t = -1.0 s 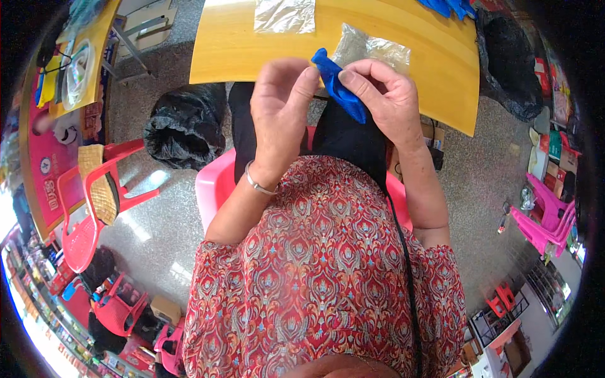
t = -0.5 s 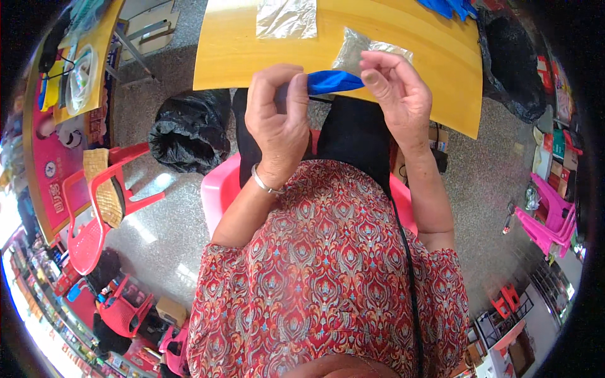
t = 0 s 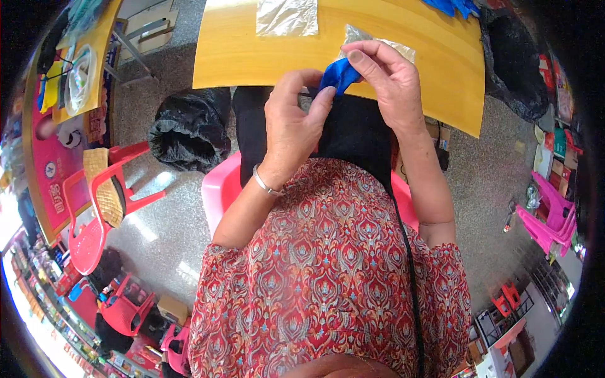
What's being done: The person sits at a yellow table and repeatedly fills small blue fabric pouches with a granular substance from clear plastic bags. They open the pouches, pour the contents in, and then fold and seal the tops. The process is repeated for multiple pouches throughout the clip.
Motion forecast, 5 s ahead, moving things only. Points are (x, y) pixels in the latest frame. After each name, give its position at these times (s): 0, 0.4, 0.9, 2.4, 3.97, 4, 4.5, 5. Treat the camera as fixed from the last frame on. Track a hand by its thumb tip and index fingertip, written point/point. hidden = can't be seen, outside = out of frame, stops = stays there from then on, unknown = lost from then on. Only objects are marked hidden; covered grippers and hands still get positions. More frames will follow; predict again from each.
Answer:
small blue fabric pouch: (338, 77) (330, 65) (328, 71) (326, 80) (314, 77) (315, 76) (316, 71) (321, 72)
left hand: (329, 91)/(318, 81) (317, 81)/(317, 84) (322, 85)/(324, 90) (310, 70)/(321, 69) (296, 69)/(311, 67) (297, 69)/(313, 68) (300, 69)/(313, 66) (309, 73)/(319, 70)
right hand: (354, 55)/(346, 51) (338, 90)/(361, 75) (337, 86)/(343, 82) (349, 90)/(348, 81) (329, 97)/(333, 81) (329, 97)/(333, 80) (328, 98)/(336, 81) (323, 96)/(334, 76)

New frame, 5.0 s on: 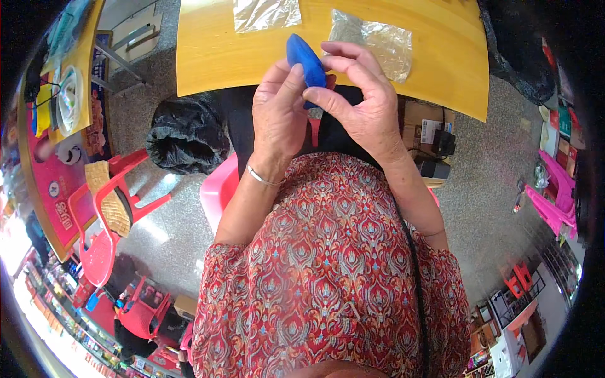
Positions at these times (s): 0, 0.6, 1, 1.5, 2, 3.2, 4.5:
small blue fabric pouch: (308, 65) (304, 66) (308, 64) (305, 64) (298, 61) (313, 69) (312, 39)
clear plastic bag of granules: (373, 42) (373, 42) (373, 42) (373, 42) (373, 42) (373, 42) (346, 52)
left hand: (295, 67)/(307, 62) (290, 65)/(303, 58) (292, 67)/(301, 58) (292, 66)/(302, 57) (288, 65)/(298, 57) (298, 70)/(304, 63) (299, 30)/(314, 23)
right hand: (312, 91)/(323, 68) (317, 91)/(329, 77) (318, 87)/(331, 74) (315, 86)/(328, 71) (308, 102)/(307, 71) (319, 95)/(327, 63) (346, 49)/(338, 32)

